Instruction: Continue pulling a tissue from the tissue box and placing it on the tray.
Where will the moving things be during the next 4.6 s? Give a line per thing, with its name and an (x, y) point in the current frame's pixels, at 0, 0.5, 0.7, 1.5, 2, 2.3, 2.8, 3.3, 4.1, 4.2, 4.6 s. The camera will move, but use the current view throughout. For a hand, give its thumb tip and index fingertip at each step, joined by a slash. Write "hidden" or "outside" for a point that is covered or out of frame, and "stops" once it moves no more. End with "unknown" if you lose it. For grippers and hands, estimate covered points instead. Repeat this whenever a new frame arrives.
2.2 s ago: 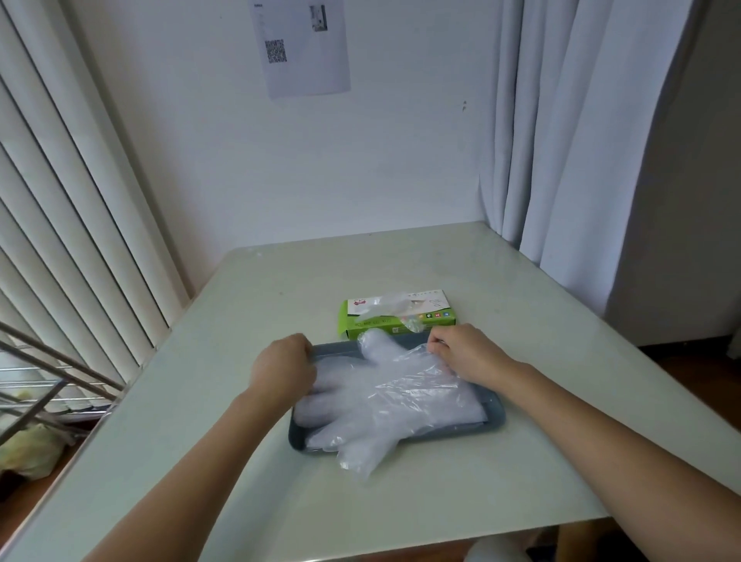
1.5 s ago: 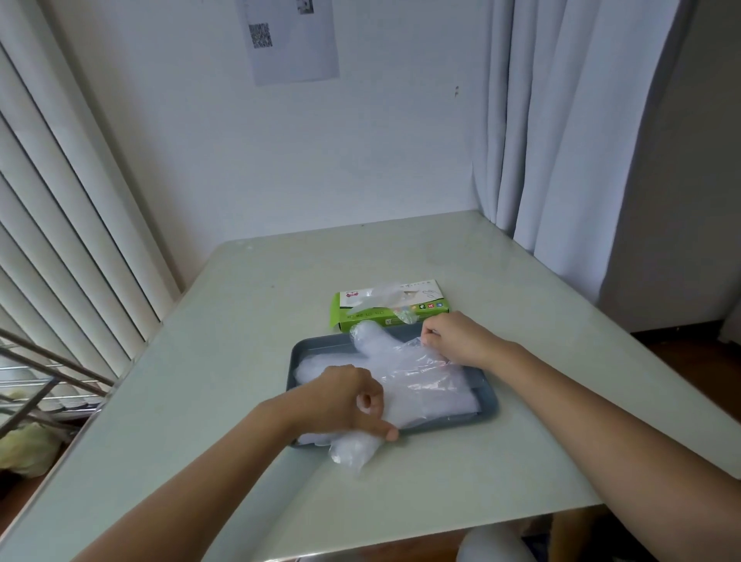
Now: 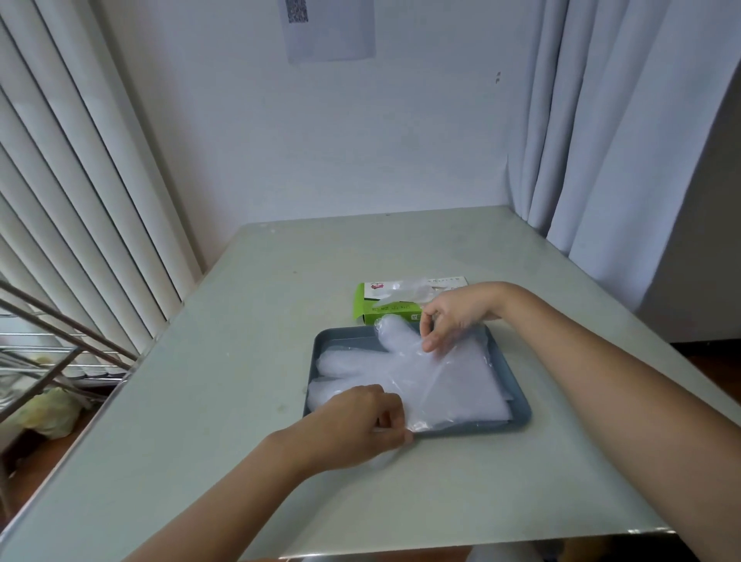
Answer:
left hand: (412, 428)/(394, 430) (411, 431)/(391, 434) (410, 419)/(385, 429) (344, 332)/(335, 351) (420, 377)/(405, 332) (435, 399)/(400, 340) (415, 411)/(375, 345) (377, 448)/(361, 373) (397, 362)/(391, 344) (408, 392)/(389, 352) (401, 420)/(384, 351)
right hand: (421, 350)/(424, 341) (414, 332)/(387, 325) (412, 340)/(375, 317) (410, 328)/(397, 321) (403, 332)/(398, 319) (423, 295)/(432, 288) (407, 387)/(406, 345) (409, 389)/(414, 343) (424, 377)/(423, 333) (427, 396)/(419, 347) (431, 408)/(423, 356)

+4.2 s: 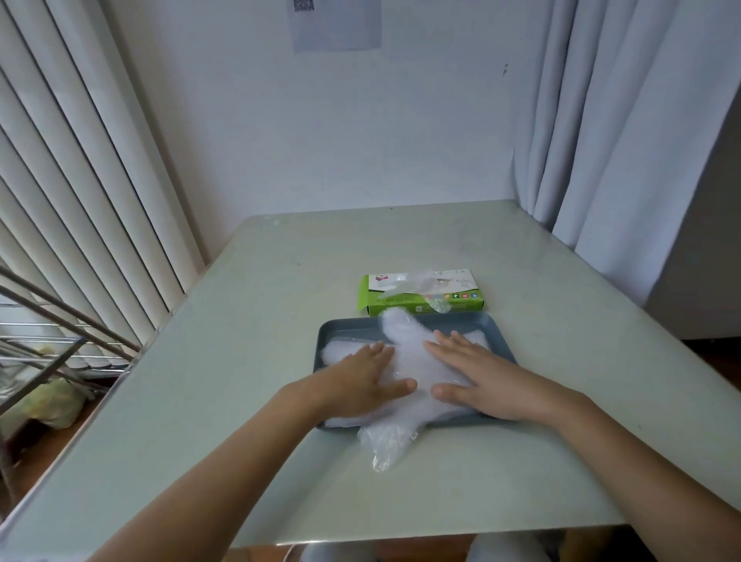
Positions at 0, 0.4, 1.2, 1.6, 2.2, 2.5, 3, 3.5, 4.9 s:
clear plastic glove: hidden hidden (413, 280) (413, 269) (408, 267) (409, 271) (456, 227) (459, 337) (416, 376)
left hand: (413, 382)/(394, 343) (406, 410)/(389, 342) (395, 298)/(385, 273) (414, 294)/(402, 280) (415, 298)/(397, 293) (422, 297)/(406, 288) (395, 297)/(394, 273) (456, 284)/(455, 281) (368, 361)/(353, 368)
right hand: (432, 387)/(424, 338) (436, 398)/(428, 347) (430, 278)/(427, 260) (416, 261)/(415, 264) (403, 271)/(410, 262) (423, 264)/(415, 273) (465, 190)/(453, 208) (437, 279)/(427, 308) (451, 324)/(463, 341)

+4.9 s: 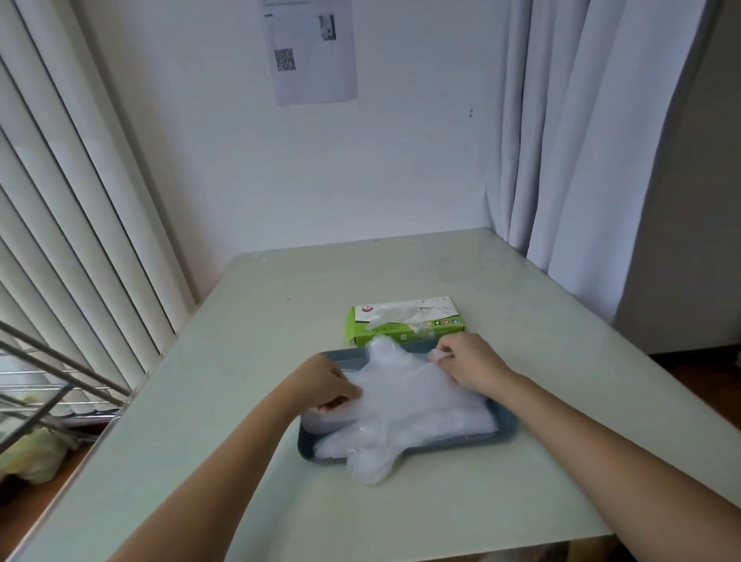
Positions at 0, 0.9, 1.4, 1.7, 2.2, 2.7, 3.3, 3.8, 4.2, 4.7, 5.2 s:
clear plastic glove: (396, 403) (405, 389) (396, 387) (399, 392) (401, 402) stops
left hand: (355, 391)/(340, 399) (422, 394)/(440, 390) (427, 401)/(434, 383) (417, 397)/(422, 364) (433, 407)/(414, 363) (418, 424)/(395, 365) (350, 358)/(346, 331) (409, 407)/(401, 373) (385, 423)/(354, 375) (353, 353)/(342, 333) (396, 342)/(384, 308)
right hand: (433, 351)/(444, 367) (427, 380)/(451, 384) (427, 375)/(454, 381) (434, 371)/(458, 380) (455, 344)/(454, 335) (417, 412)/(421, 366) (411, 421)/(420, 367) (410, 421)/(420, 366) (412, 423)/(420, 365) (416, 366)/(420, 339) (415, 343)/(407, 323)

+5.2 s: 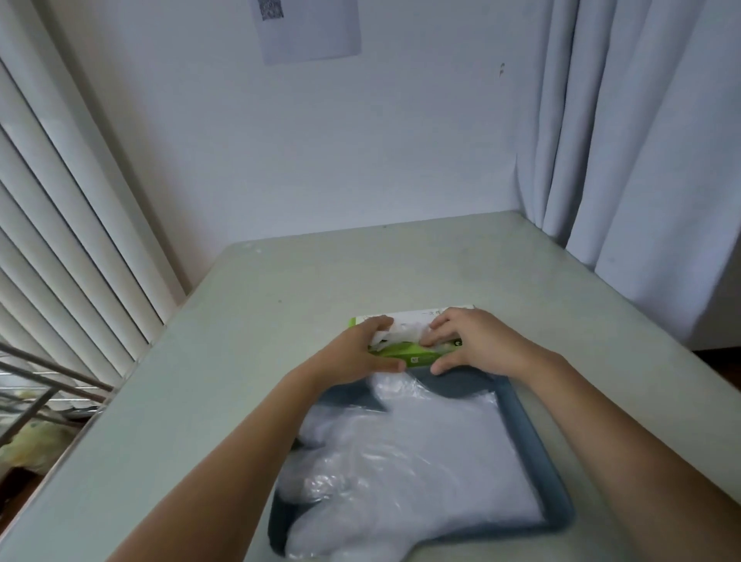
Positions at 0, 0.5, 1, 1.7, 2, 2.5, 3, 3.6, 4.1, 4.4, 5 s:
clear plastic glove: (405, 331) (410, 309) (418, 306) (423, 306) (423, 301) (423, 306) (425, 301) (422, 296) (454, 308) (471, 311) (490, 366)
left hand: (406, 367)/(392, 320) (412, 353)/(394, 323) (420, 333)/(416, 316) (435, 349)/(415, 319) (437, 351)/(414, 321) (433, 350)/(412, 316) (439, 352)/(413, 320) (438, 350)/(414, 320) (437, 355)/(412, 320) (379, 318)/(387, 296) (472, 336)/(479, 348)
right hand: (429, 370)/(420, 341) (442, 303)/(443, 310) (434, 289)/(436, 298) (428, 313)/(437, 319) (434, 302)/(442, 311) (426, 324)/(435, 324) (427, 318)/(433, 317) (422, 318)/(428, 319) (443, 282)/(458, 283) (489, 236)/(481, 243) (525, 232)/(498, 255)

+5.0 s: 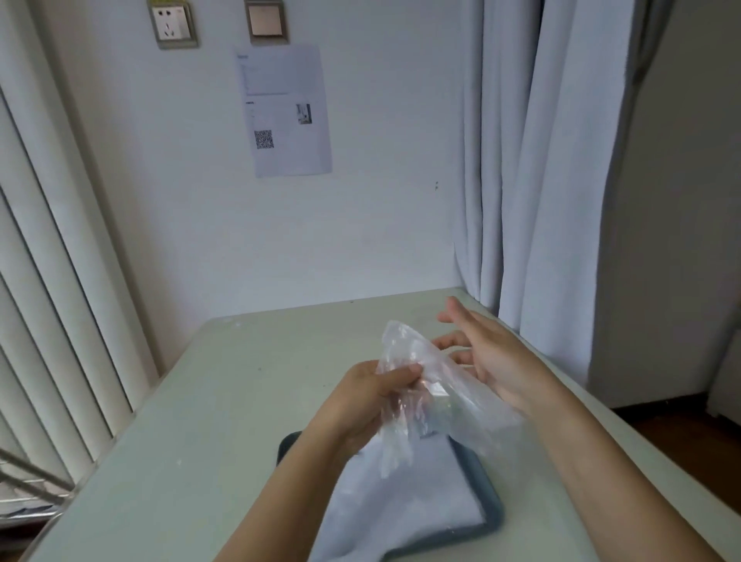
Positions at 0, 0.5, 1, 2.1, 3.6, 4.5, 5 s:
clear plastic glove: (431, 394) (392, 391) (369, 404) (382, 421) (373, 500) (380, 486) (383, 491)
left hand: (418, 374)/(424, 383) (374, 375)/(393, 378) (359, 411)/(377, 398) (341, 400)/(354, 408) (305, 453)/(301, 435) (410, 487)/(388, 442) (396, 503)/(365, 447)
right hand: (441, 303)/(431, 318) (443, 416)/(419, 354) (420, 377)/(400, 376) (418, 339)/(419, 372) (431, 434)/(421, 411) (441, 428)/(428, 398) (404, 497)/(416, 441)

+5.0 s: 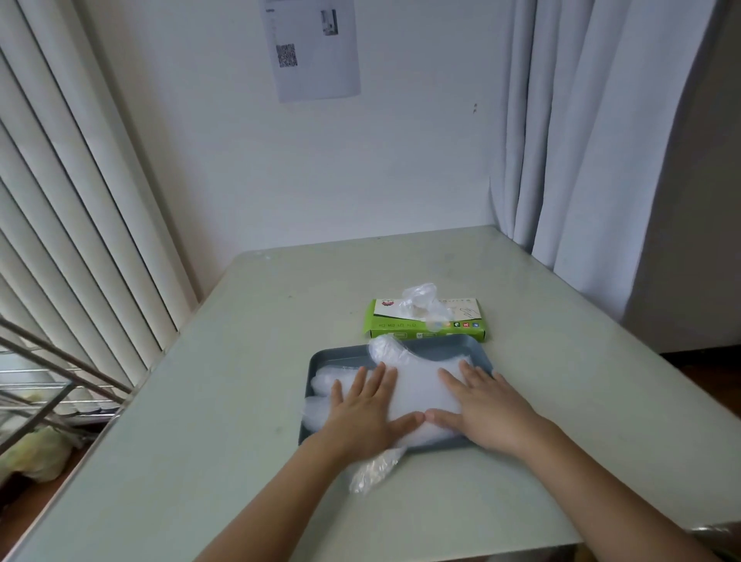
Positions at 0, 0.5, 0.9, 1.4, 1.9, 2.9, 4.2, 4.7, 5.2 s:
clear plastic glove: (424, 304) (424, 304) (424, 304) (432, 302) (439, 293) (431, 300) (431, 289) (458, 272) (472, 293)
left hand: (418, 412)/(391, 364) (369, 372)/(356, 350) (384, 302)/(377, 293) (438, 321)/(415, 300) (431, 327)/(419, 305) (416, 292)/(417, 307) (433, 335)/(415, 309) (376, 288)/(379, 264) (474, 308)/(474, 266)
right hand: (427, 407)/(440, 362) (435, 374)/(456, 372) (434, 325)/(440, 300) (447, 298)/(458, 309) (451, 271)/(463, 294) (425, 315)/(442, 297) (448, 274)/(453, 284) (481, 268)/(487, 231) (481, 249)/(476, 256)

